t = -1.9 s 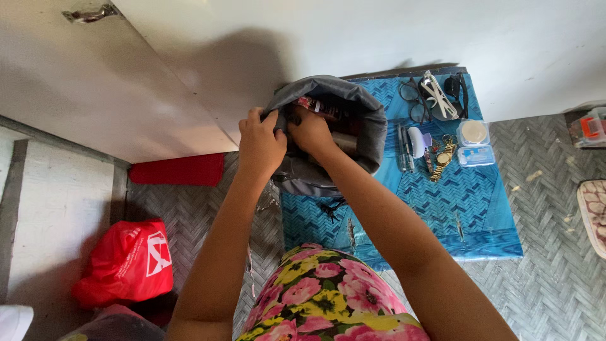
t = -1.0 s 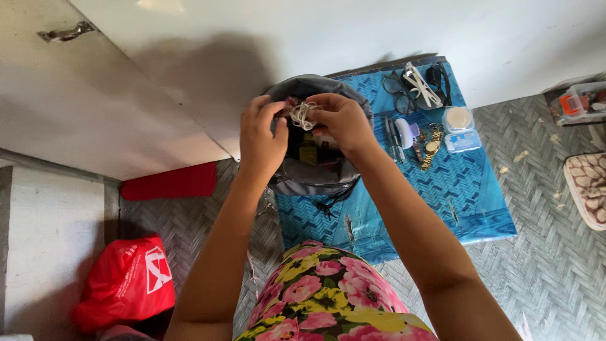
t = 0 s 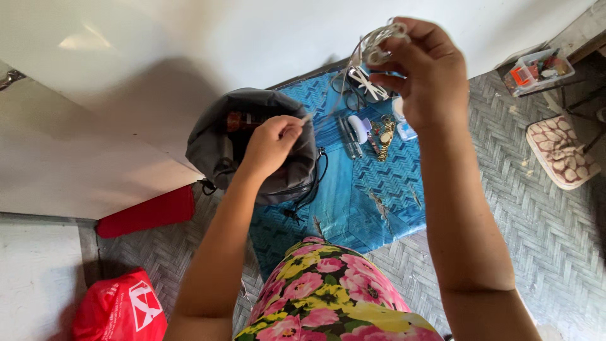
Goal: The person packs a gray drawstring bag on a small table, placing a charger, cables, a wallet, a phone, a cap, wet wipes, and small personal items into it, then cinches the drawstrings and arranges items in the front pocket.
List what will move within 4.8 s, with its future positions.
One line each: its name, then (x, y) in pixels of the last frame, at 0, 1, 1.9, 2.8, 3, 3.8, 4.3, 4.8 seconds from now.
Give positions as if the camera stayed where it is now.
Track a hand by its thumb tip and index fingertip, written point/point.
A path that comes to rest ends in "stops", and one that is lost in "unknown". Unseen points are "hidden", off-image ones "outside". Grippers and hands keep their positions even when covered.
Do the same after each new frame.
white wired earphones: (381, 44) (473, 80) (439, 116) (397, 147) (394, 147) (396, 144) stops
gray drawstring bag: (252, 145) (252, 145) (252, 145) (252, 145) (252, 145) (252, 145) (229, 147) (238, 145)
left hand: (301, 129)/(299, 121) (361, 128)/(365, 120) (359, 131)/(363, 122) (323, 122)/(323, 114) (305, 122)/(305, 115) (204, 132)/(202, 125) (186, 160)/(177, 136) (188, 161)/(176, 135)
right hand: (395, 38)/(395, 26) (487, 73)/(491, 65) (448, 109)/(450, 104) (404, 141)/(406, 137) (402, 143)/(407, 138) (375, 103)/(375, 101) (247, 121)/(244, 117) (206, 147)/(216, 137)

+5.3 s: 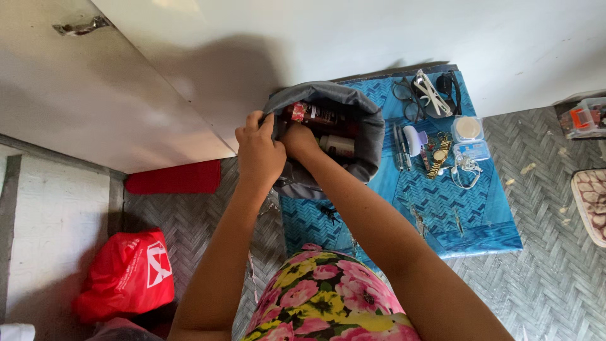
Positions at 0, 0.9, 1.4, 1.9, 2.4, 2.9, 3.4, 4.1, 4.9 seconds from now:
white charger with cable: hidden (349, 115) (444, 125) (493, 147) (502, 156) (508, 161) (506, 159) (497, 163) (484, 151)
left hand: (275, 144)/(270, 115) (310, 120)/(308, 101) (435, 125)/(432, 112) (476, 133)/(486, 114) (487, 138)/(497, 120) (524, 171)/(508, 127) (507, 175)/(504, 136) (510, 169)/(490, 137) (502, 145)/(482, 111)
right hand: (278, 135)/(284, 127) (373, 118)/(362, 104) (456, 143)/(461, 123) (517, 143)/(504, 130) (528, 151)/(515, 142) (526, 153)/(515, 147) (527, 156)/(515, 154) (524, 152)/(509, 148) (496, 164)/(504, 138)

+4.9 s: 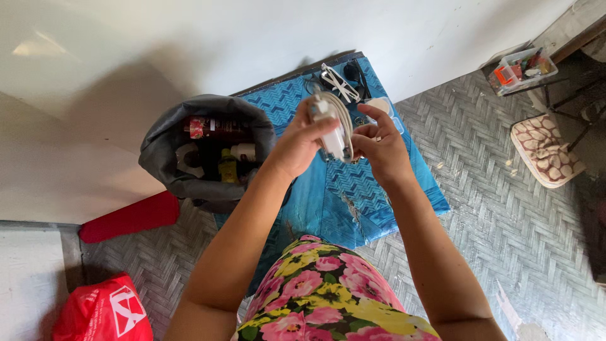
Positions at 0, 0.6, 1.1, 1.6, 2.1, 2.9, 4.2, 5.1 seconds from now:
white charger with cable: (330, 129) (315, 115) (325, 134) (315, 105) (317, 95) (324, 109) (303, 87) (303, 95)
left hand: (335, 120)/(326, 91) (310, 101)/(297, 87) (311, 115)/(329, 106) (300, 97)/(300, 88) (318, 91)/(304, 76) (314, 111)/(316, 94) (291, 86)/(286, 71) (301, 92)/(293, 79)
right hand: (351, 137)/(358, 111) (343, 160)/(344, 147) (374, 79)/(367, 68) (382, 131)/(377, 125) (324, 156)/(315, 140) (366, 100)/(365, 93) (363, 110)/(361, 110) (336, 118)/(331, 114)

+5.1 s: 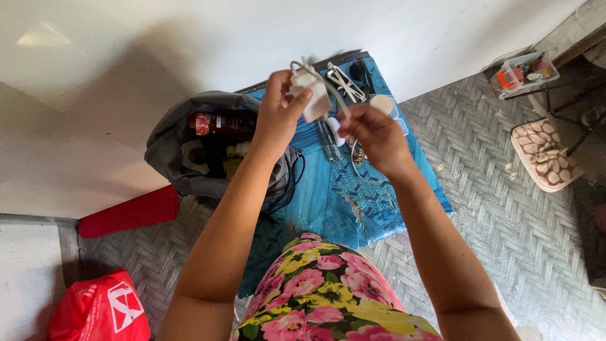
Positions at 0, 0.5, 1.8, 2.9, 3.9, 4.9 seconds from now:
white charger with cable: (312, 95) (325, 107) (329, 108) (315, 112) (319, 132) (338, 168)
left hand: (310, 92)/(302, 79) (316, 98)/(314, 89) (316, 109)/(312, 106) (300, 112)/(303, 112) (308, 127)/(303, 122) (254, 121)/(260, 116)
right hand: (344, 119)/(339, 114) (372, 96)/(377, 77) (353, 110)/(349, 109) (352, 116)/(353, 110) (339, 131)/(333, 133) (337, 171)/(348, 166)

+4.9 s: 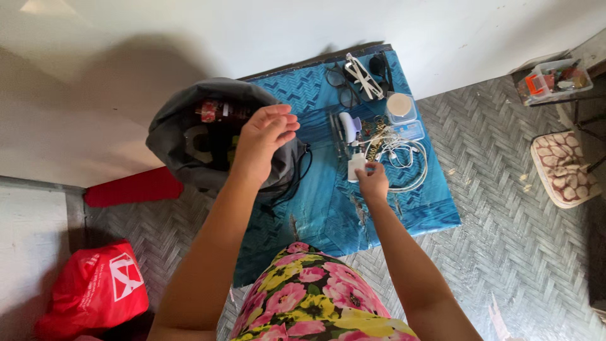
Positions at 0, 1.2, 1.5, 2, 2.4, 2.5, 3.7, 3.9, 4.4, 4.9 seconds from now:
small yellow bottle: (233, 152) (233, 152) (246, 143) (242, 139) (241, 132) (255, 131) (361, 134) (363, 110) (345, 83) (328, 90)
gray drawstring bag: (223, 140) (243, 143) (248, 140) (248, 136) (240, 136) (239, 133) (239, 133) (239, 133) (239, 133) (249, 121)
left hand: (282, 118)/(288, 111) (205, 147)/(184, 121) (204, 151)/(182, 118) (208, 143)/(184, 113) (220, 142)/(208, 117) (244, 143)/(236, 120) (343, 149)/(343, 127) (303, 130)/(303, 115) (219, 109)/(214, 96) (223, 110)/(213, 81)
right hand: (357, 170)/(368, 166) (262, 127)/(260, 119) (244, 156)/(258, 140) (240, 146)/(252, 136) (233, 141)/(250, 122) (246, 138)/(262, 122) (371, 140)/(370, 128) (370, 117)/(371, 105) (350, 93)/(355, 83) (332, 96)/(335, 89)

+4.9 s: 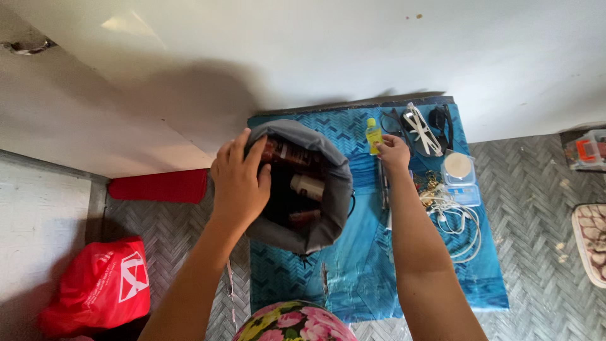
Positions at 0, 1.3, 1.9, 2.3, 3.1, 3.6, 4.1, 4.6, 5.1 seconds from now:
red toner bottle: (276, 169) (276, 169) (276, 166) (275, 216) (343, 191) (387, 199) (401, 147) (369, 149) (370, 144)
gray drawstring bag: (292, 186) (288, 196) (283, 198) (271, 197) (271, 197) (271, 197) (271, 197) (293, 191) (297, 192)
left hand: (267, 169)/(262, 139) (257, 166)/(263, 146) (261, 155)/(255, 137) (268, 173)/(261, 160) (330, 207)/(347, 142) (378, 217)/(394, 141) (306, 167)/(307, 154) (262, 174)/(256, 146) (263, 180)/(259, 149)
right hand: (377, 144)/(381, 137) (301, 168)/(292, 157) (288, 180)/(282, 152) (281, 239)/(254, 223) (339, 244)/(372, 194) (364, 243)/(407, 194) (393, 179)/(414, 149) (364, 168)/(374, 159) (366, 164)/(382, 150)

